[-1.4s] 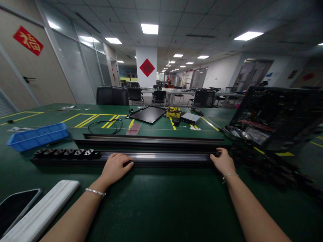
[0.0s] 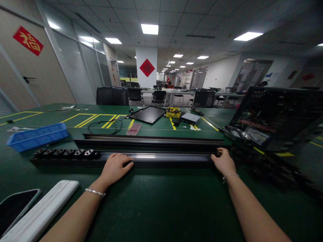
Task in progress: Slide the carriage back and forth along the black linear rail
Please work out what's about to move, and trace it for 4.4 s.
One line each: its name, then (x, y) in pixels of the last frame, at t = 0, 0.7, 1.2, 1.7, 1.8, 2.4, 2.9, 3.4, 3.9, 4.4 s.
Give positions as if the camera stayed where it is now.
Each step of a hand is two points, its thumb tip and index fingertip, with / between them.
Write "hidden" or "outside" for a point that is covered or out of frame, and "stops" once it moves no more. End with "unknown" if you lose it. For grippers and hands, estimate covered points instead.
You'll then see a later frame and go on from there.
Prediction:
black plastic carriage block: (218, 154) (219, 154) (221, 155) (221, 154) (221, 155) (223, 154) (225, 155) (226, 155) (228, 155) (230, 155)
right hand: (213, 154)/(217, 149) (213, 154)/(218, 150) (214, 155)/(220, 151) (214, 154)/(220, 151) (215, 154)/(220, 151) (215, 154)/(220, 151) (217, 155)/(222, 152) (218, 154)/(224, 153) (219, 154)/(225, 153) (221, 154)/(226, 154)

